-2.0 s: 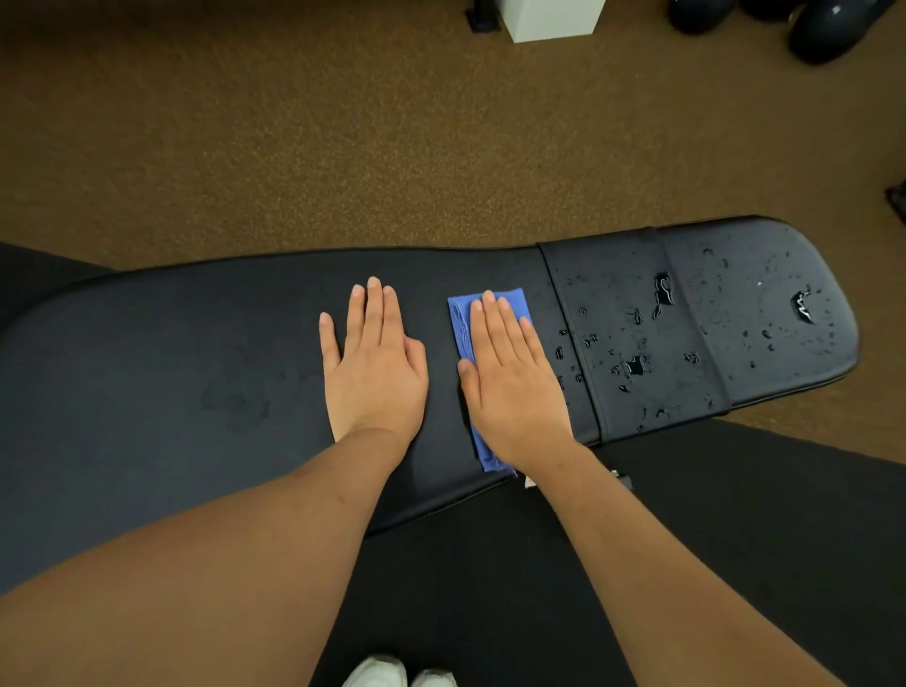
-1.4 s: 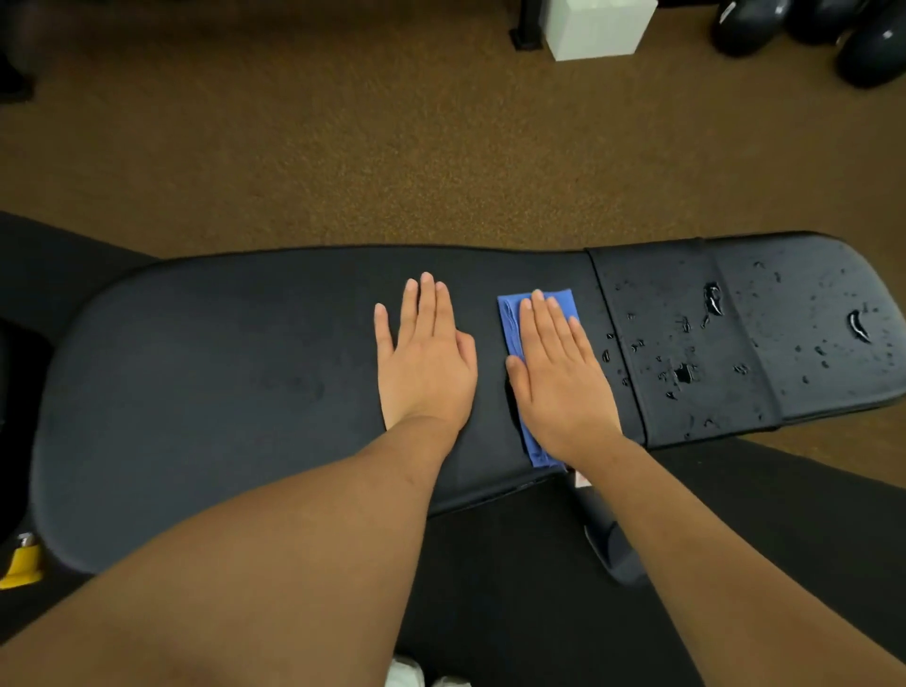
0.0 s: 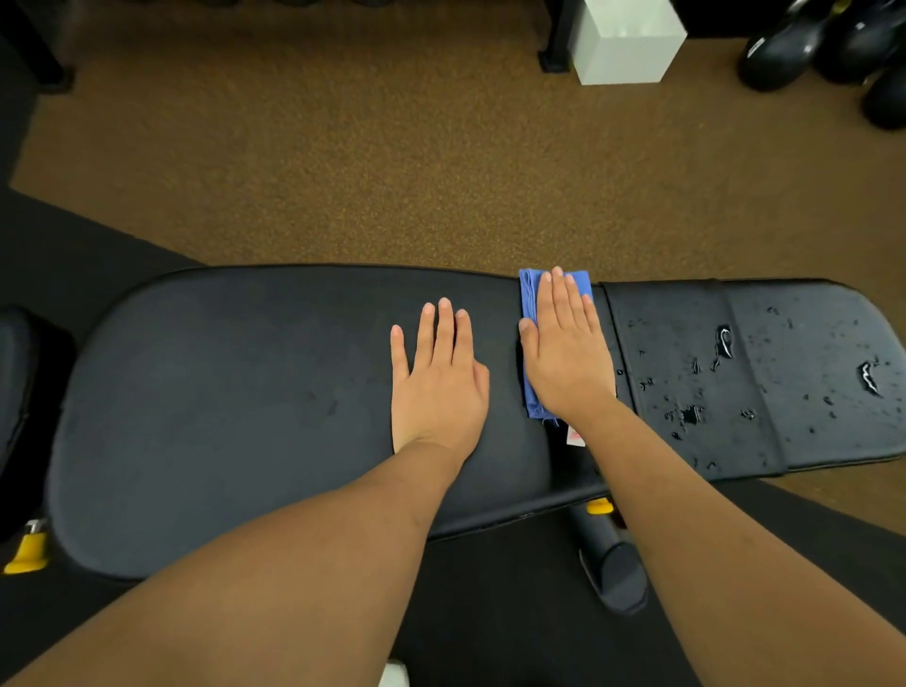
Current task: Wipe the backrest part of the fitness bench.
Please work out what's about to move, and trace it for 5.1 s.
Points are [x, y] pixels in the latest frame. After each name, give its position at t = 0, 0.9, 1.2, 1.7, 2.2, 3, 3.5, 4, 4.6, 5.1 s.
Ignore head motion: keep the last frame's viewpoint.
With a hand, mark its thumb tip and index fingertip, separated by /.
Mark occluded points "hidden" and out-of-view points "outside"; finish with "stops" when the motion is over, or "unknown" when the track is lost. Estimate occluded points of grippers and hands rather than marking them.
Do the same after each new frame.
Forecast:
folded blue cloth: [556, 344] [572, 361] [583, 411] [591, 409] [587, 410] [578, 361] [588, 389] [595, 393] [611, 432] [623, 436]
left hand: [470, 356]/[454, 310] [525, 381]/[503, 334] [526, 382]/[505, 335] [520, 379]/[504, 331] [531, 371]/[505, 332] [539, 376]/[504, 332] [543, 375]/[508, 330] stops
right hand: [528, 322]/[552, 281] [544, 343]/[564, 297] [551, 395]/[571, 342] [559, 388]/[581, 337] [557, 391]/[578, 339] [552, 345]/[571, 297] [559, 368]/[576, 317] [563, 374]/[579, 321] [587, 419]/[588, 351] [593, 421]/[597, 355]

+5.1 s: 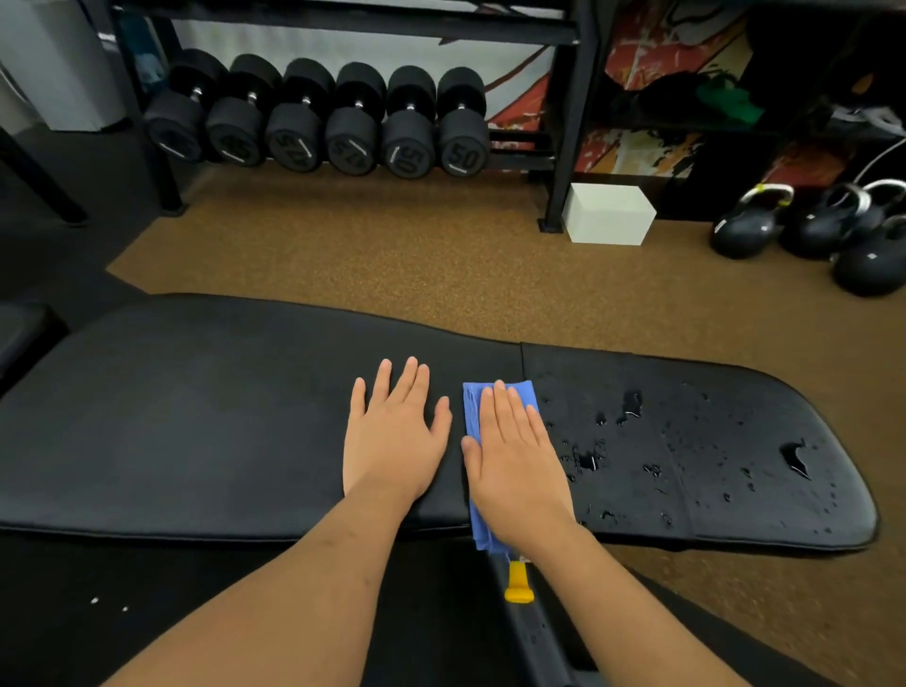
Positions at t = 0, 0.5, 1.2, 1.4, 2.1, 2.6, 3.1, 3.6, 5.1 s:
folded blue cloth: [508, 465] [506, 471] [513, 404] [520, 441] [526, 389] [528, 389] [529, 385] [536, 438] [533, 394]
right hand: [472, 436]/[492, 386] [468, 442]/[490, 396] [482, 378]/[503, 339] [483, 413]/[509, 370] [495, 363]/[520, 332] [501, 363]/[523, 330] [502, 361]/[524, 330] [505, 412]/[527, 373] [504, 373]/[530, 338]

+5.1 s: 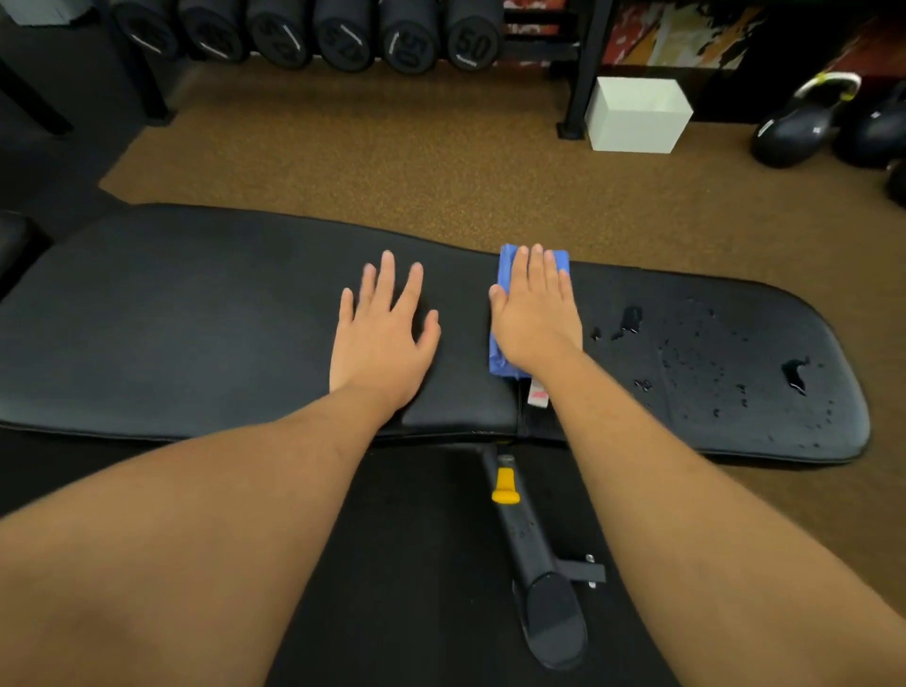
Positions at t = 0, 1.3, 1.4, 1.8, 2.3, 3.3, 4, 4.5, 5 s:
folded blue cloth: [531, 312] [575, 375] [569, 334] [577, 337] [573, 336] [594, 396] [590, 342] [578, 297] [599, 308]
left hand: [426, 313]/[414, 264] [513, 295]/[499, 260] [509, 293]/[497, 259] [513, 292]/[498, 255] [512, 290]/[499, 252] [517, 299]/[512, 265] [537, 304]/[516, 268] [543, 306]/[518, 269] [558, 305]/[520, 267]
right hand: [500, 289]/[531, 252] [549, 343]/[572, 300] [543, 302]/[568, 262] [548, 306]/[575, 267] [544, 306]/[570, 268] [565, 371]/[588, 326] [562, 317]/[583, 277] [559, 266]/[582, 234] [575, 278]/[602, 244]

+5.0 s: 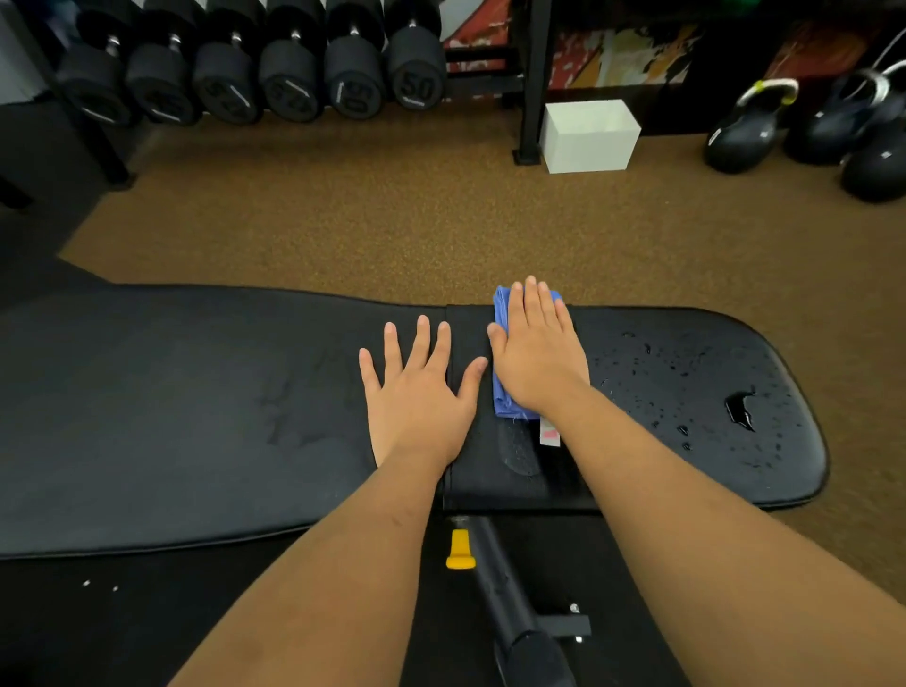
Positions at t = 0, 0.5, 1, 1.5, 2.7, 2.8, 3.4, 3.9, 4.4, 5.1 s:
folded blue cloth: [531, 353] [529, 349] [542, 369] [544, 361] [562, 358] [580, 426] [589, 414] [597, 416] [595, 386] [593, 366]
left hand: [478, 359]/[442, 320] [473, 357]/[442, 318] [469, 359]/[447, 316] [494, 352]/[462, 319] [508, 365]/[507, 320] [517, 360]/[509, 323] stops
right hand: [501, 325]/[527, 285] [500, 316]/[523, 279] [512, 340]/[534, 299] [513, 335]/[534, 295] [534, 335]/[557, 296] [548, 401]/[570, 352] [558, 386]/[580, 339] [560, 387]/[585, 336] [554, 358]/[579, 310] [557, 341]/[582, 300]

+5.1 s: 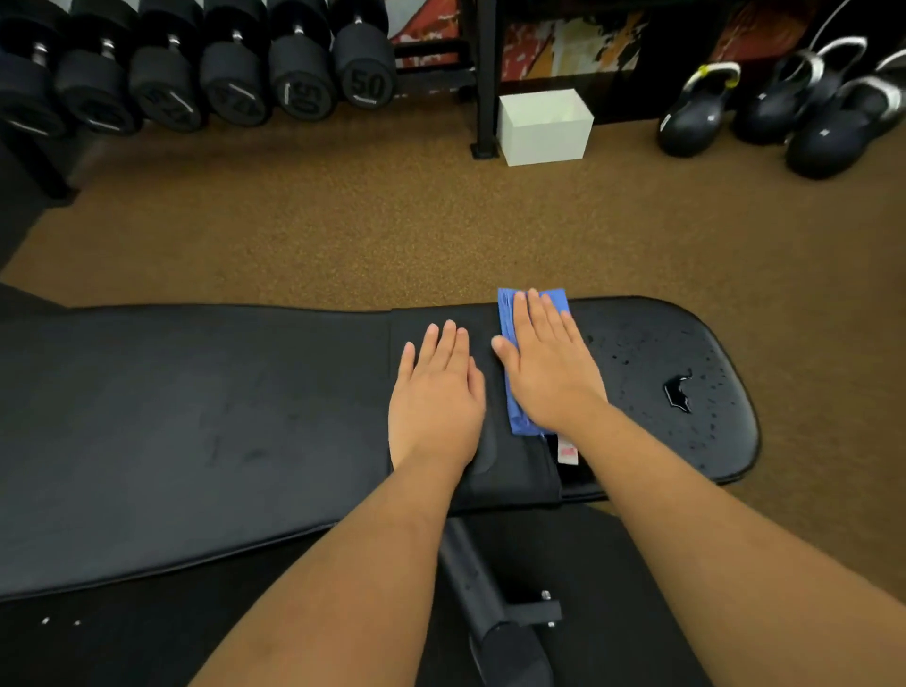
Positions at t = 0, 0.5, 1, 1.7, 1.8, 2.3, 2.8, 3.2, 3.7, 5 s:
folded blue cloth: [541, 361] [557, 360] [569, 359] [591, 405] [583, 372] [576, 342] [597, 372] [627, 433] [625, 422] [596, 340]
left hand: [468, 360]/[455, 324] [496, 352]/[460, 323] [499, 352]/[464, 322] [509, 354]/[484, 314] [513, 350]/[490, 309] [512, 348]/[491, 308] [549, 373]/[532, 333] [552, 374]/[533, 331] [558, 369]/[534, 328] [557, 369]/[530, 329]
right hand: [503, 339]/[527, 296] [519, 337]/[540, 299] [538, 335]/[557, 296] [559, 385]/[569, 337] [556, 348]/[567, 304] [549, 314]/[562, 275] [569, 351]/[581, 306] [597, 410]/[608, 356] [596, 396]/[602, 345] [571, 306]/[584, 270]

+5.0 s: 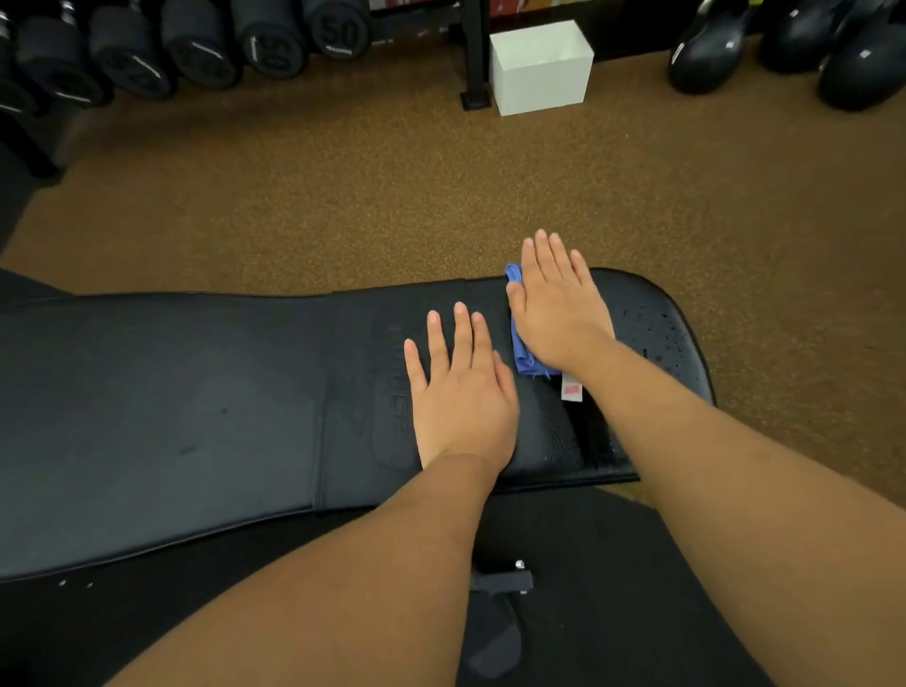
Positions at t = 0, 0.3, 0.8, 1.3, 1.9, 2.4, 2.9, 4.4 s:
folded blue cloth: [549, 319] [577, 432] [575, 404] [571, 384] [578, 346] [579, 325] [584, 321] [577, 323]
left hand: [494, 355]/[471, 311] [493, 357]/[471, 314] [495, 360]/[479, 308] [506, 353]/[503, 298] [517, 340]/[504, 293] [519, 342]/[505, 295] [525, 337]/[506, 294] [370, 361]/[350, 324]
right hand: [520, 283]/[538, 242] [542, 414]/[560, 358] [544, 382]/[553, 323] [541, 357]/[548, 303] [549, 322]/[562, 272] [552, 299]/[569, 252] [558, 290]/[577, 247] [546, 301]/[568, 257]

